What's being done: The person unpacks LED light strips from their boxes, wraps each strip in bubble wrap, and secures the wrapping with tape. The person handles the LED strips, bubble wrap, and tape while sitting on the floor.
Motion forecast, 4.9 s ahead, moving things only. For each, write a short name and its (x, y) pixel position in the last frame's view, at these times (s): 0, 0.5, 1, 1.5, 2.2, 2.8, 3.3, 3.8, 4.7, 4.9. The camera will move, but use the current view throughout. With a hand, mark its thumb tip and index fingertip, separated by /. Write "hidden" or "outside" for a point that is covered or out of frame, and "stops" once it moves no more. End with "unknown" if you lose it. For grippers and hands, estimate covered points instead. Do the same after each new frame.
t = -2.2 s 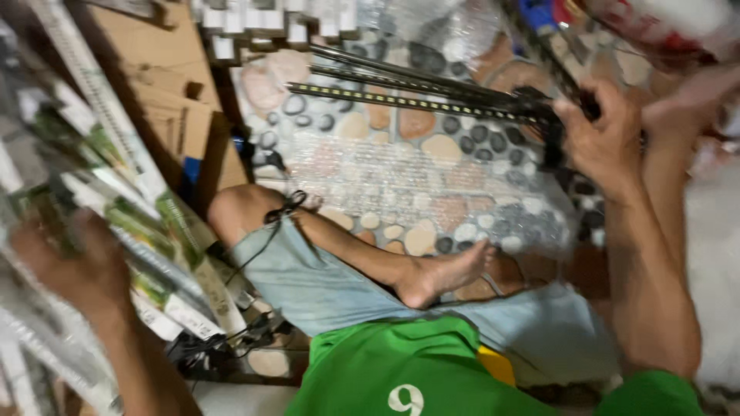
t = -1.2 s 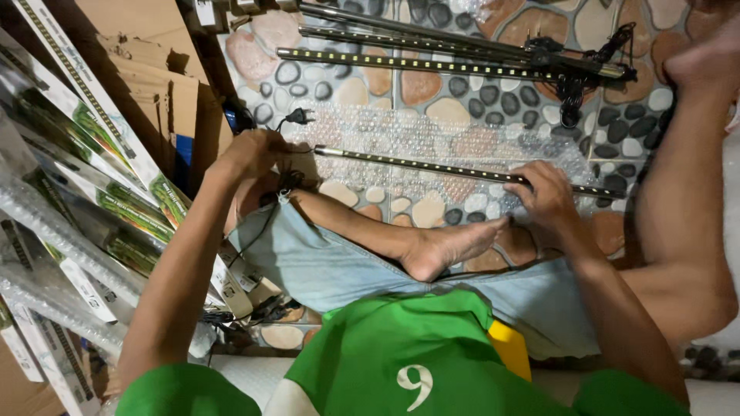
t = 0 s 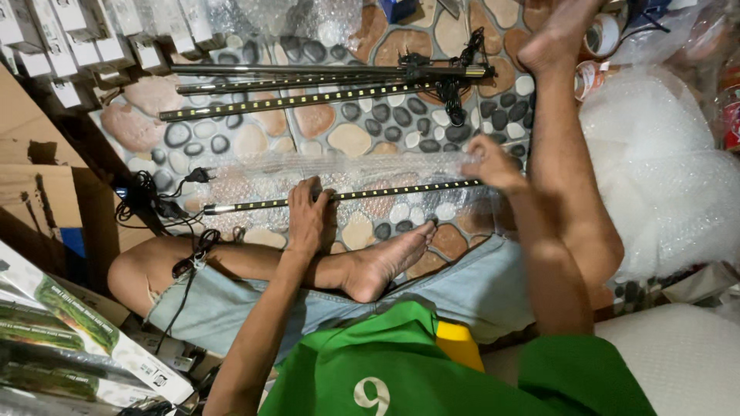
black LED light strip with cord: (347, 195) (356, 184) (361, 192) (358, 190) (358, 195) (359, 173) (363, 177) (321, 91) (335, 119) (337, 113)
bubble wrap sheet: (353, 191) (366, 173) (356, 182) (357, 173) (369, 177) (371, 154) (378, 143) (323, 14) (307, 38) (296, 8)
left hand: (340, 208)/(334, 196) (338, 191)/(344, 183) (342, 200)/(344, 192) (349, 200)/(341, 191) (362, 207)/(341, 190) (368, 176)/(350, 163) (352, 184)/(355, 175) (347, 107)/(329, 125) (349, 146)/(343, 161) (356, 154)/(349, 169)
right hand: (459, 170)/(468, 155) (410, 225)/(409, 217) (415, 222)/(407, 211) (417, 194)/(416, 184) (445, 201)/(459, 192) (402, 194)/(411, 166) (431, 160)/(427, 143) outside outside outside/(385, 1)

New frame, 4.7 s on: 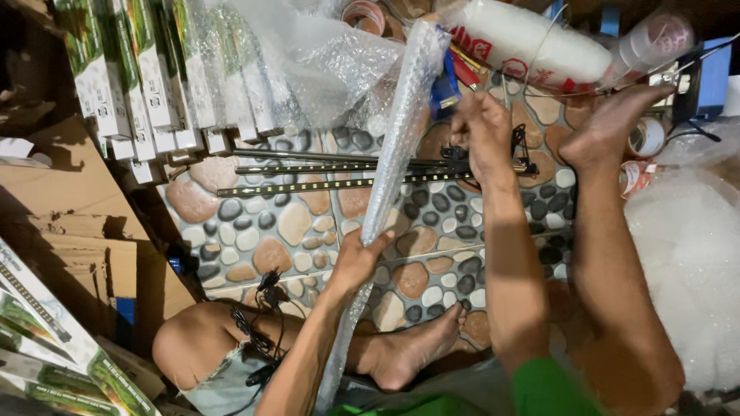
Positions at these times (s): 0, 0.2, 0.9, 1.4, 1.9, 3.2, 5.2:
black LED light strip with cord: (379, 214) (383, 214) (358, 194) (359, 185) (341, 199) (307, 182) hidden
bubble wrap sheet: (379, 214) (383, 214) (358, 194) (359, 185) (341, 199) (307, 182) hidden
left hand: (391, 241)/(384, 253) (399, 254)/(391, 267) (379, 226)/(369, 242) (382, 217)/(376, 234) (366, 222)/(355, 239) (338, 203)/(335, 203) (290, 285)/(285, 299)
right hand: (456, 102)/(458, 111) (421, 112)/(435, 117) (447, 96)/(453, 92) (433, 147)/(435, 141) (413, 146)/(414, 129) (366, 235)/(374, 229) (676, 247)/outside

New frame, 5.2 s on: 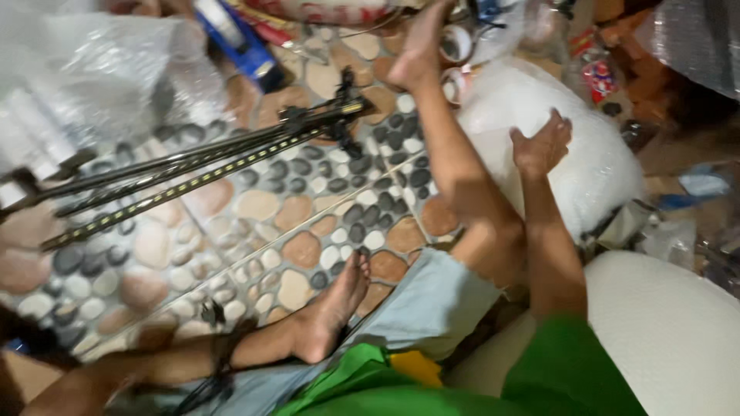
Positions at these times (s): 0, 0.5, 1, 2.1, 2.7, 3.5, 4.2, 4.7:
bundle of black LED strips: (202, 165) (202, 165) (202, 165) (202, 165) (216, 160) (248, 161) (282, 355) (289, 356)
bubble wrap sheet: (549, 139) (555, 144) (563, 153) (254, 238) (253, 238) (267, 227) stops
bubble wrap sheet: hidden hidden (563, 153) (252, 239) (248, 240) hidden hidden hidden
right hand: (508, 137)/(549, 117) (538, 162)/(559, 127) (585, 152)/(609, 136) (350, 257)/(339, 230) (253, 164)/(226, 139) unknown

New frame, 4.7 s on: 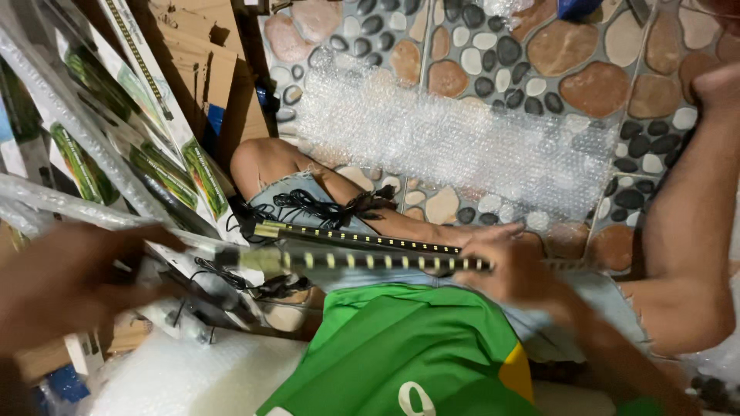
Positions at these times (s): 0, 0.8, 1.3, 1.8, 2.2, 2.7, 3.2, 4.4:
black LED light strip with cord: (387, 262) (455, 147) (445, 145) (454, 151) (459, 156) (463, 157) (460, 153) (445, 124)
bubble wrap sheet: (451, 139) (451, 139) (451, 139) (451, 139) (451, 139) (470, 133) (465, 132) (437, 130)
left hand: (172, 298)/(183, 252) (308, 120)/(316, 89) (417, 137)/(424, 135) (420, 148)/(432, 141) (424, 152)/(436, 143) (433, 159)/(433, 148) (434, 141)/(430, 141) (434, 140)/(428, 128)
right hand: (461, 288)/(462, 269) (488, 174)/(498, 161) (498, 175)/(510, 163) (499, 186)/(514, 175) (503, 198)/(510, 194) (515, 185)/(525, 181) (548, 192)/(559, 183) (568, 106)/(571, 96)

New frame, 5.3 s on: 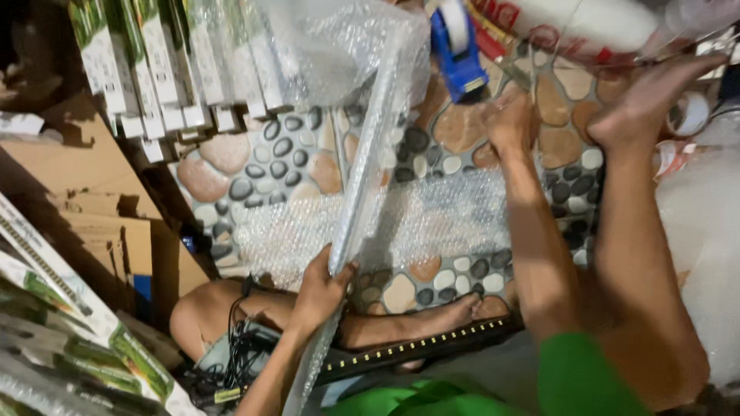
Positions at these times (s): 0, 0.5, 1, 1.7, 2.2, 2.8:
black LED light strip with cord: (350, 225) (369, 227) (363, 209) (381, 185) (335, 137) (334, 124)
bubble wrap sheet: (350, 225) (368, 228) (361, 210) (378, 185) (332, 136) (332, 124)
left hand: (353, 265)/(354, 258) (366, 295)/(361, 295) (381, 244)/(376, 247) (394, 232)/(380, 244) (365, 129)/(360, 145) (365, 123)/(359, 139)
right hand: (491, 100)/(495, 111) (433, 110)/(438, 95) (474, 85)/(478, 83) (383, 173)/(394, 149) (479, 71)/(479, 71) (350, 234)/(366, 228)

